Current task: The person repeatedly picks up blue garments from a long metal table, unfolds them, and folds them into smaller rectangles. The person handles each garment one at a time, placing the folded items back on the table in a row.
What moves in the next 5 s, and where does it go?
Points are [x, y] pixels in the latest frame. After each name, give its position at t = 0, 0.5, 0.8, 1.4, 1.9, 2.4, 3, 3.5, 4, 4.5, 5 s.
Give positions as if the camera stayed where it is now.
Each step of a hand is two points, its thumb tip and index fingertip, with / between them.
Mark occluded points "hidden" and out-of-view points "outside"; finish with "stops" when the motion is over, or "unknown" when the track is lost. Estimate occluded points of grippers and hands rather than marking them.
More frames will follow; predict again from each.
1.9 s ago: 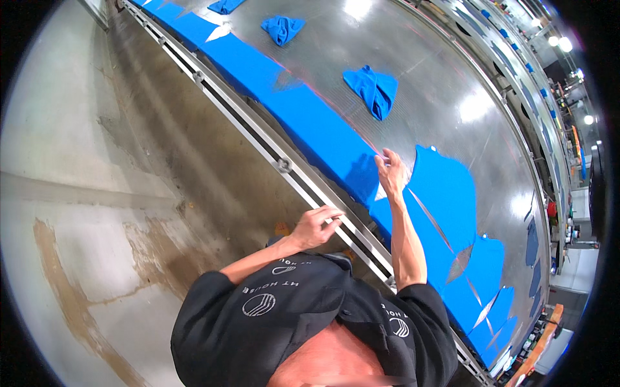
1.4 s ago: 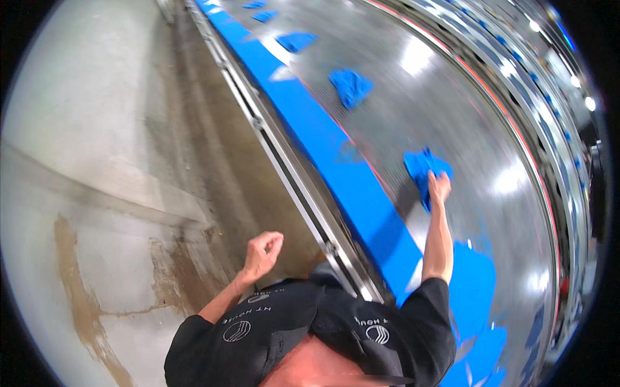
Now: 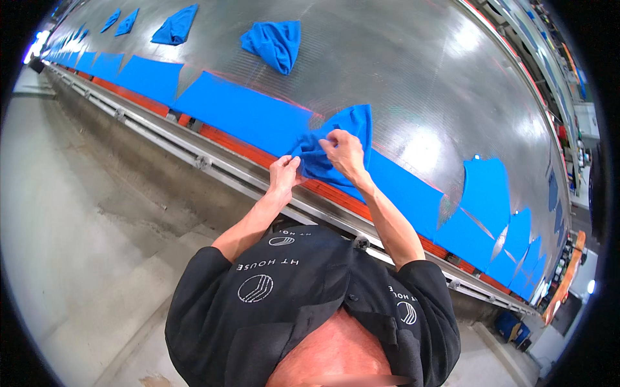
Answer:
blue fabric sleeve piece: [337, 143] [342, 143] [365, 155] [386, 177] [377, 169] [407, 160] [394, 167] [395, 169] [394, 169] [444, 165] [456, 96]
left hand: [299, 158]/[301, 159] [295, 163]/[299, 162] [298, 150]/[300, 147] [299, 151]/[300, 150] [319, 173]/[311, 178] [329, 127]/[331, 124] [325, 148]/[322, 148] [318, 170]/[315, 168] [316, 174]/[313, 172] [340, 108]/[344, 109] [379, 29]/[382, 30]
right hand: [322, 142]/[329, 140] [319, 152]/[321, 154] [415, 158]/[415, 163] [430, 210]/[431, 208] [415, 197]/[417, 196] [468, 192]/[469, 187] [423, 217]/[429, 214] [419, 222]/[423, 220] [422, 221]/[423, 224] [491, 208]/[489, 206] [508, 136]/[506, 135]

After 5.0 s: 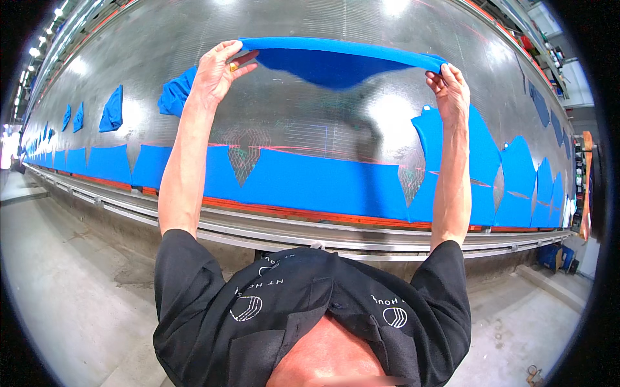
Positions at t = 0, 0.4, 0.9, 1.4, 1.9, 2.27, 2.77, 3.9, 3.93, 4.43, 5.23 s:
blue fabric sleeve piece: [337, 60] [335, 84] [334, 108] [333, 110] [334, 111] [336, 112] [334, 111] stops
left hand: [236, 43]/[242, 42] [259, 101]/[260, 101] [260, 134]/[260, 138] [260, 138]/[260, 142] [263, 141]/[260, 145] [261, 141]/[258, 146] [260, 141]/[257, 146] [263, 142]/[259, 146] [263, 142]/[260, 146] [262, 144]/[261, 146] [229, 180]/[227, 176]
right hand: [443, 68]/[442, 67] [411, 121]/[410, 123] [402, 150]/[403, 151] [401, 154]/[402, 154] [397, 159]/[398, 163] [416, 161]/[415, 165] [412, 121]/[418, 119] [427, 123]/[435, 118] [427, 127]/[434, 122] [418, 157]/[425, 153] [288, 164]/[303, 134]

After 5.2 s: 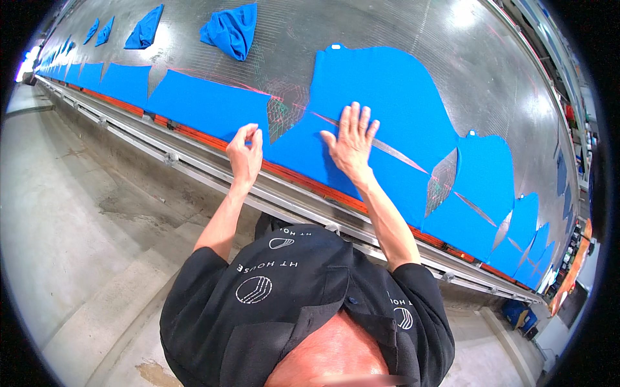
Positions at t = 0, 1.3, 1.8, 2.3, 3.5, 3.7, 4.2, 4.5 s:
blue fabric sleeve piece: [231, 31] [231, 31] [231, 31] [231, 31] [209, 35] [194, 78] [202, 89] [190, 83]
left hand: [259, 131]/[257, 127] [251, 159]/[247, 151] [254, 160]/[249, 153] [263, 163]/[260, 154] [165, 94]/[178, 93] [166, 89]/[175, 91] [180, 88]/[177, 93] [164, 83]/[165, 89]
right hand: [324, 134]/[350, 109] [399, 168]/[426, 161] [420, 142]/[439, 136] [381, 106]/[401, 92] [198, 65]/[195, 59] [180, 120]/[178, 112] [194, 65]/[206, 62] [207, 53]/[211, 53]

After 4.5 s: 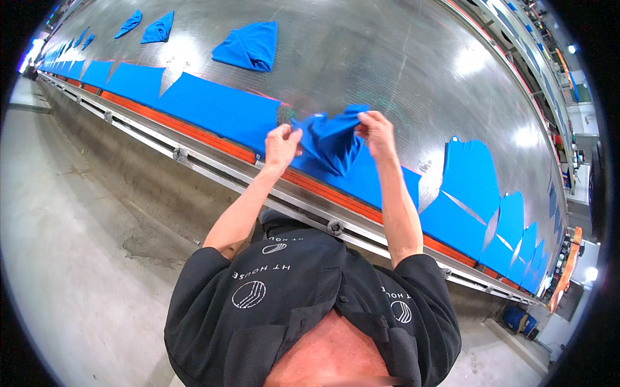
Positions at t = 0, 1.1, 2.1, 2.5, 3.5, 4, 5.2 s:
blue fabric sleeve piece: [331, 140] [350, 157] [393, 133] [363, 153] [367, 151] [404, 100] [381, 109]
left hand: [301, 131]/[299, 138] [308, 144]/[301, 149] [297, 108]/[295, 107] [295, 158]/[294, 153] [295, 152]/[294, 154] [338, 48]/[340, 51] [313, 108]/[309, 112]
right hand: [362, 115]/[361, 115] [389, 169]/[394, 163] [466, 191]/[464, 193] [406, 208]/[414, 204] [414, 210]/[415, 212] [478, 128]/[479, 122] [427, 168]/[427, 166]

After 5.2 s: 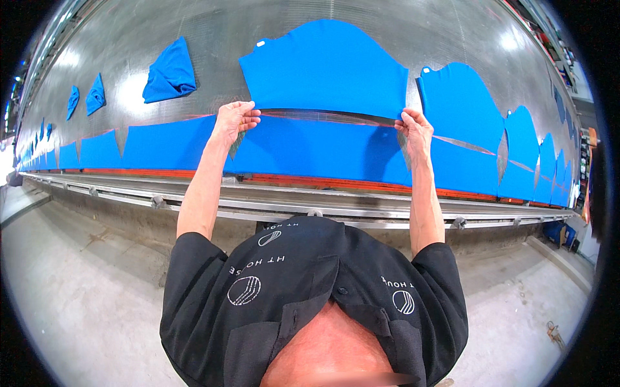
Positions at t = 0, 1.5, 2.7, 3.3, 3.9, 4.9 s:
left hand: [253, 102]/[253, 107] [253, 106]/[250, 112] [252, 108]/[250, 114] [254, 107]/[251, 113] [246, 117]/[243, 114] [256, 112]/[254, 113]
right hand: [404, 113]/[403, 110] [404, 76]/[410, 72] [393, 77]/[394, 76] [409, 71]/[420, 66] [424, 117]/[428, 118] [392, 138]/[410, 133]

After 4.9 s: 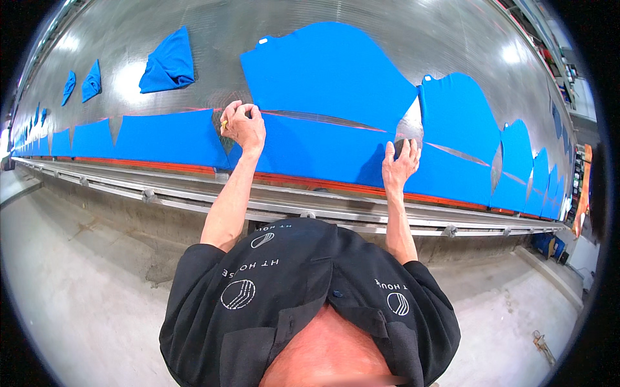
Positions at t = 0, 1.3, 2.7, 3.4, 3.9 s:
left hand: [253, 109]/[252, 109] [243, 109]/[244, 110] [243, 60]/[243, 58] [238, 57]/[237, 58] [237, 56]/[239, 56]
right hand: [388, 144]/[407, 139] [386, 145]/[406, 139] [413, 96]/[424, 90] [400, 74]/[407, 68] [396, 71]/[404, 66]

